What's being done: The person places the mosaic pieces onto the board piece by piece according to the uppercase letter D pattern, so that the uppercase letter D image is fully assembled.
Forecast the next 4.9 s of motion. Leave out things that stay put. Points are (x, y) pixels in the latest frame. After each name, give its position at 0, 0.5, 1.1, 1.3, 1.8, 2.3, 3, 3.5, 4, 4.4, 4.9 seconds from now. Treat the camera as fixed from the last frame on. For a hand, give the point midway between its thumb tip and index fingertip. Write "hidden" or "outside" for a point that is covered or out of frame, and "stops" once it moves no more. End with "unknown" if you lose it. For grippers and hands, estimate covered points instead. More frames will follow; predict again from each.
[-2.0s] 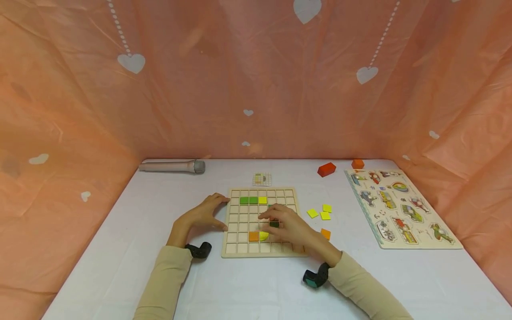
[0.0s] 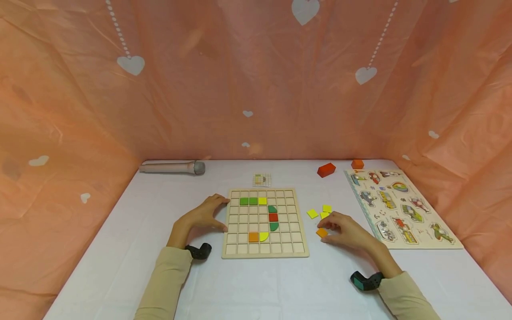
orange square tile: (322, 233) (303, 227) (253, 235) (247, 238) stops
right hand: (318, 234) (298, 230) (250, 236) (243, 240) (239, 244) (240, 244) (242, 229) (274, 211) (305, 204) (306, 212) (299, 210)

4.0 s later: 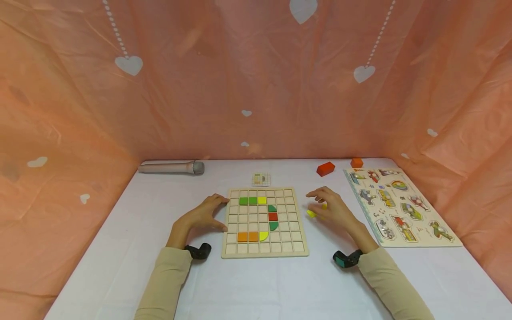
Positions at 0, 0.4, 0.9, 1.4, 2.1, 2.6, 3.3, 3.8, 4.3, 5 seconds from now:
yellow square tile: (311, 212) (312, 212) (304, 209) (268, 212) (243, 228) stops
right hand: (304, 203) (305, 212) (298, 209) (263, 214) (239, 229) (239, 229) (283, 196) (313, 191) (322, 202) (320, 205)

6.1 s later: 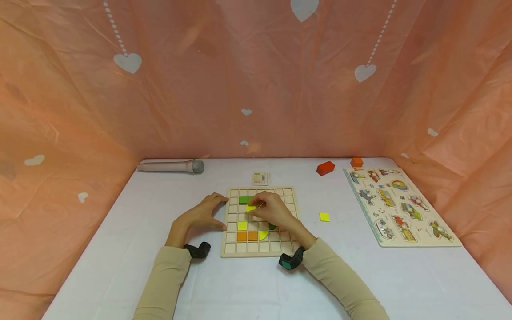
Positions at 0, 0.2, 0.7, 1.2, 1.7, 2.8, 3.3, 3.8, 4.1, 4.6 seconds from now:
yellow square tile: (251, 208) (245, 215) stops
yellow square tile: (324, 217) (324, 217) (324, 217) (324, 217) (324, 217) (324, 217) (324, 216) (316, 209) (292, 203) (258, 200)
right hand: (246, 210) (240, 216) (238, 218) (238, 216) (239, 216) (313, 204) (321, 216) (312, 211) (288, 203) (254, 202)

